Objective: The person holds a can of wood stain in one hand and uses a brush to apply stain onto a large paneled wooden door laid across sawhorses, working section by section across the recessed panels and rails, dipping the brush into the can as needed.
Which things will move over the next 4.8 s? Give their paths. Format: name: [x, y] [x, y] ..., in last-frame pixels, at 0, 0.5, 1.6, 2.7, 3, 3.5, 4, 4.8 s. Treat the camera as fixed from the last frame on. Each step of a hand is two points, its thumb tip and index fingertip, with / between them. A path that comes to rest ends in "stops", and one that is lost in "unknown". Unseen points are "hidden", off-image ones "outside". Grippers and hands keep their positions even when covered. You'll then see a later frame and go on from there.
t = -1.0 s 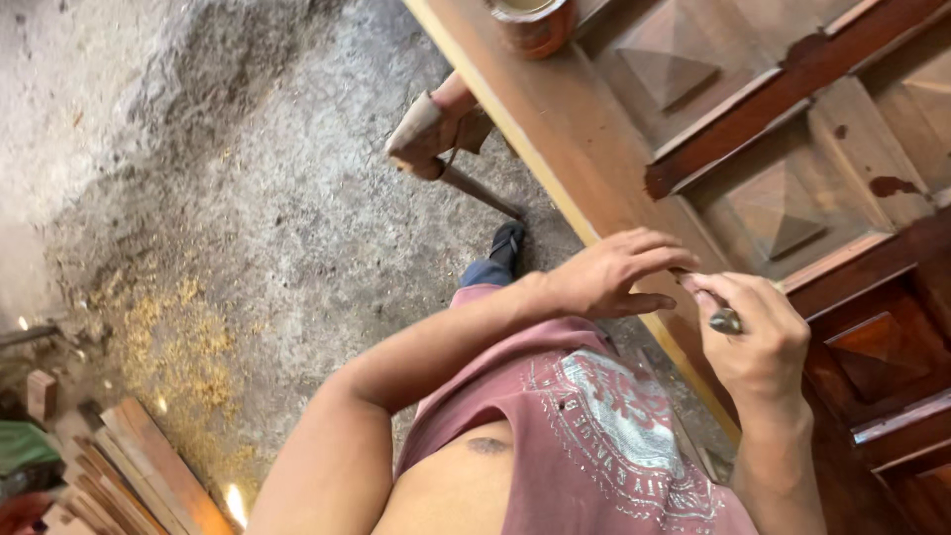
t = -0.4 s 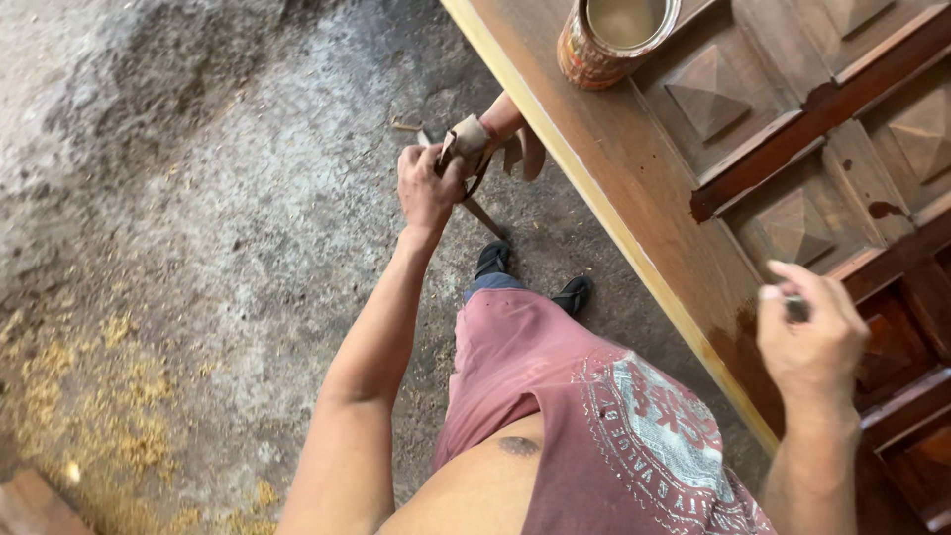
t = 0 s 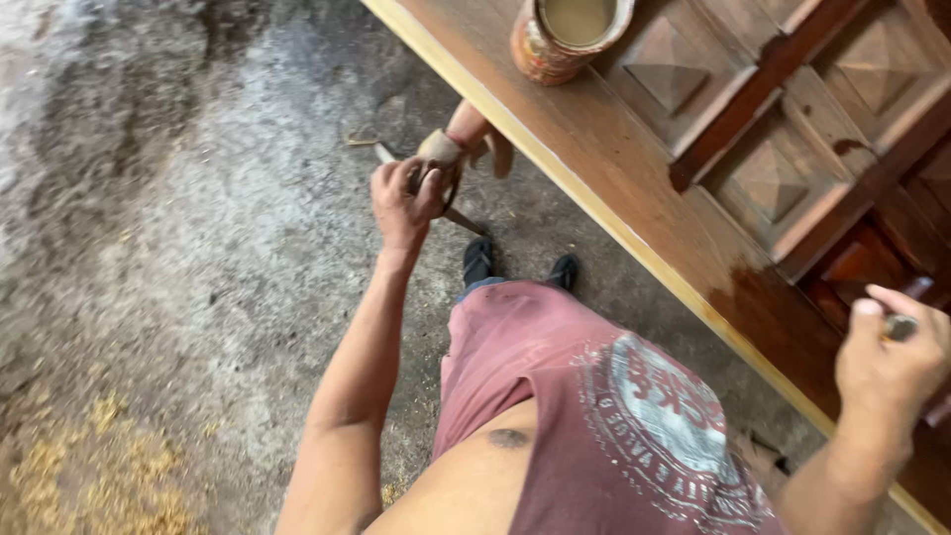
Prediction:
open can of wood stain: [568, 36] [568, 36] [565, 48] [523, 75] [477, 111] [444, 152] [492, 173] [575, 199]
yellow-handled paintbrush: [893, 324] [709, 239] [785, 304] [752, 352] [613, 215] [747, 305] [647, 135] [670, 235]
left hand: [434, 174]/[414, 159] [475, 174]/[450, 133] [587, 93]/[526, 3] [540, 136]/[477, 49] [511, 157]/[439, 85] [481, 199]/[400, 127] [522, 218]/[461, 137] [585, 242]/[544, 154]
right hand: [867, 322]/[869, 306] [704, 229]/[713, 227] [774, 278]/[775, 279] [743, 327]/[742, 328] [610, 225]/[614, 223] [735, 288]/[738, 296] [631, 134]/[640, 122] [671, 235]/[680, 226]

